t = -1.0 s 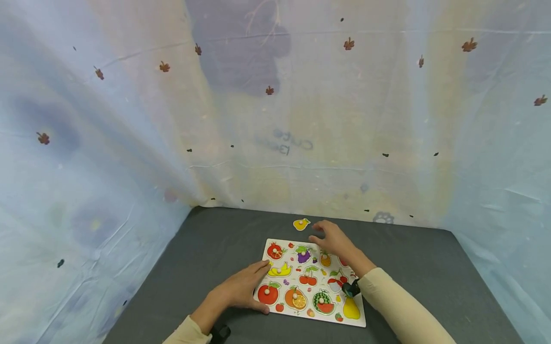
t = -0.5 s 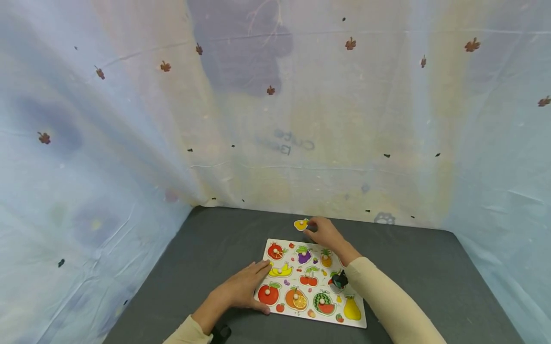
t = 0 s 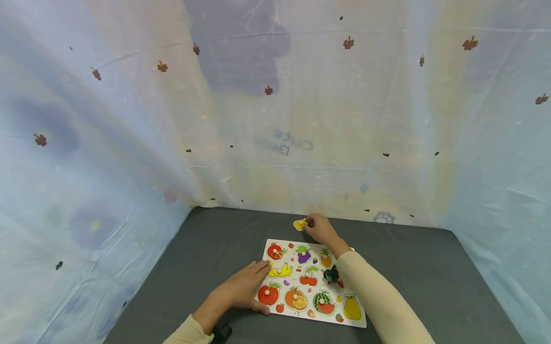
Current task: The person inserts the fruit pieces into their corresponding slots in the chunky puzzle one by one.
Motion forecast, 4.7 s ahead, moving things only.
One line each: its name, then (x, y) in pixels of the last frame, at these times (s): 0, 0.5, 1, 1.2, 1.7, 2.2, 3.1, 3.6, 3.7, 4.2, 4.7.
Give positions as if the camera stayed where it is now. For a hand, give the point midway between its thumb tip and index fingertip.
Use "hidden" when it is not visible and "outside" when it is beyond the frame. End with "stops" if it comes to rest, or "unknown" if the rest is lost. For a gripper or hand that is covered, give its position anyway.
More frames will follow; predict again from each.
yellow pear puzzle piece: (300, 225) (300, 225) (300, 226) (299, 227) (301, 229) (306, 225) (323, 240) (333, 255) (335, 258) (343, 276) (348, 290)
right hand: (301, 226) (299, 224) (296, 227) (297, 227) (298, 228) (302, 225) (320, 242) (330, 257) (332, 261) (339, 278) (343, 291)

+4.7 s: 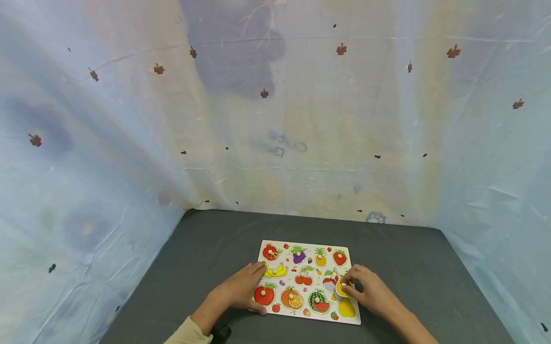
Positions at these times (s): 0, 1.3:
yellow pear puzzle piece: (343, 288) (345, 307)
right hand: (338, 289) (340, 308)

